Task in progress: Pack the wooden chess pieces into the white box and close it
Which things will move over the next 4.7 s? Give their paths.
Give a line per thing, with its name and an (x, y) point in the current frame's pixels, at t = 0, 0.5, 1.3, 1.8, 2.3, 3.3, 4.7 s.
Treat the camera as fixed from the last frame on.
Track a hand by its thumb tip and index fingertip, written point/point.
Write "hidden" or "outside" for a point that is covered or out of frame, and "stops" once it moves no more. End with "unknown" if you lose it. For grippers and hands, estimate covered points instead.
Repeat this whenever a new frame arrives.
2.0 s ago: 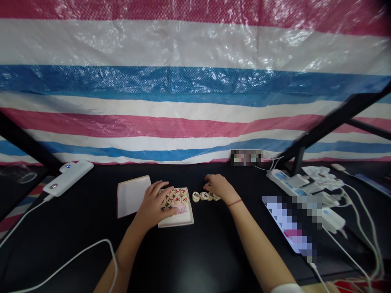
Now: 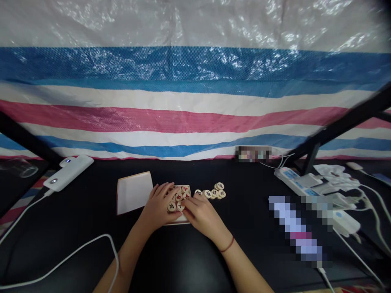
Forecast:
wooden chess piece, black character: (219, 186) (220, 187) (197, 188) (201, 188) (197, 198) (189, 201) (189, 201)
wooden chess piece, black character: (198, 193) (198, 193) (198, 193) (198, 193) (198, 194) (198, 195) (170, 213)
left hand: (177, 211)/(179, 189) (182, 210)/(181, 187) (187, 204)/(189, 187) (188, 212)/(190, 211) (186, 208)/(187, 207) (180, 221)/(183, 188) (162, 218)/(165, 213)
right hand: (185, 209)/(182, 210) (213, 183)/(213, 179) (197, 188)/(198, 179) (200, 188)/(200, 184) (195, 202)/(192, 196) (202, 199)/(192, 192) (164, 222)/(166, 209)

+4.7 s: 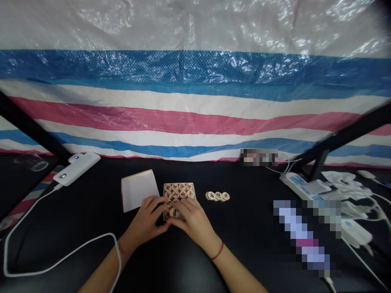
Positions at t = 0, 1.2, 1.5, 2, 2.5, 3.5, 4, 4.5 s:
wooden chess piece, black character: (210, 195) (210, 196) (204, 194) (193, 200) (187, 206) (177, 214) (176, 212) hidden
wooden chess piece, black character: (218, 195) (218, 195) (218, 195) (218, 195) (218, 195) (218, 195) (217, 196) (210, 193)
left hand: (166, 217)/(169, 212) (177, 221)/(183, 211) (181, 214)/(182, 200) (175, 216)/(181, 213) (177, 220)/(180, 214) (174, 220)/(176, 212) (181, 224)/(180, 205) (189, 209)/(191, 195)
right hand: (167, 221)/(170, 208) (213, 199)/(205, 192) (203, 197)/(200, 190) (191, 205)/(190, 197) (184, 211)/(185, 205) (181, 222)/(177, 215) (217, 201)/(210, 188) (208, 195)/(207, 188)

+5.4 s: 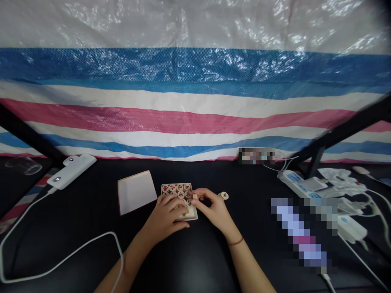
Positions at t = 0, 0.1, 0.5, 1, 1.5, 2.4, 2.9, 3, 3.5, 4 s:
wooden chess piece, black character: (195, 197) (195, 197) (195, 197) (197, 197) (197, 197) (197, 196) (196, 205) (193, 208) (185, 212) (185, 213)
left hand: (187, 223)/(187, 215) (186, 224)/(185, 215) (187, 210)/(188, 209) (191, 216)/(189, 215) (190, 216)/(188, 215) (196, 222)/(198, 216) (189, 222)/(187, 215) (186, 221)/(183, 212) (183, 221)/(182, 210) (182, 220)/(184, 211)
right hand: (192, 201)/(193, 194) (193, 200)/(193, 194) (192, 200)/(192, 194) (195, 200)/(194, 194) (194, 200)/(193, 194) (195, 199)/(194, 194) (196, 211)/(189, 207) (196, 215)/(187, 209) (193, 213)/(197, 221) (194, 219)/(196, 228)

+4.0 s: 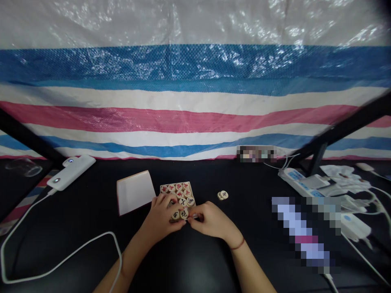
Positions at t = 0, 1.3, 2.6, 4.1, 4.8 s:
printed chess box lid: (135, 192) (135, 192) (135, 192) (148, 171) (178, 190)
wooden chess piece, black character: (223, 195) (198, 197) (193, 210) stops
left hand: (181, 220)/(183, 211) (192, 205)/(196, 193) (189, 220)/(192, 199) (144, 179)/(148, 179) (160, 182)/(162, 179)
right hand: (193, 218)/(195, 228) (192, 202)/(190, 193) (195, 216)/(194, 210) (198, 194)/(197, 197) (195, 191)/(191, 185)

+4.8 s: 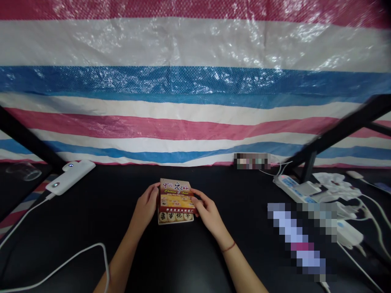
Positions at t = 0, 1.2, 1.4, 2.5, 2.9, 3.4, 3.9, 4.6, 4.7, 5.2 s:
printed chess box lid: (176, 195) (173, 190) (173, 190) (174, 190) (174, 190) (174, 190) (174, 190) (174, 190) (174, 189) (171, 187)
white chess box: (175, 207) (173, 195) (173, 195) hidden hidden hidden hidden hidden hidden (174, 193)
left hand: (158, 187)/(160, 185) (158, 190)/(158, 194) (157, 189)/(158, 193) (154, 189)/(153, 196) (155, 190)/(155, 193) (154, 189)/(155, 193) (154, 189)/(155, 191) (169, 197)/(171, 182) (172, 200)/(171, 183) (173, 202)/(169, 183)
right hand: (192, 197)/(188, 191) (185, 195)/(183, 188) (185, 193)/(182, 187) (191, 184)/(192, 193) (191, 186)/(193, 193) (191, 186)/(193, 193) (191, 186)/(193, 193) (191, 184)/(190, 193) (191, 184)/(190, 194) (186, 186)/(181, 182)

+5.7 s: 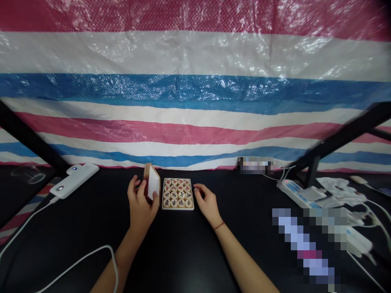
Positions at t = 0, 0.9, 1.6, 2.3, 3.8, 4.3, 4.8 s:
printed chess box lid: (152, 182) (144, 196) (132, 203) stops
white chess box: (178, 194) (179, 194) (176, 202) stops
left hand: (155, 192)/(145, 179) (162, 198)/(166, 191) (151, 197)/(151, 189) (163, 189)/(162, 188) (158, 191)/(160, 189) stops
right hand: (197, 189)/(193, 187) (194, 191)/(190, 190) (190, 195)/(186, 196) (190, 200)/(186, 201) (198, 189)/(195, 188) (188, 194)/(188, 203) (188, 194)/(187, 203)

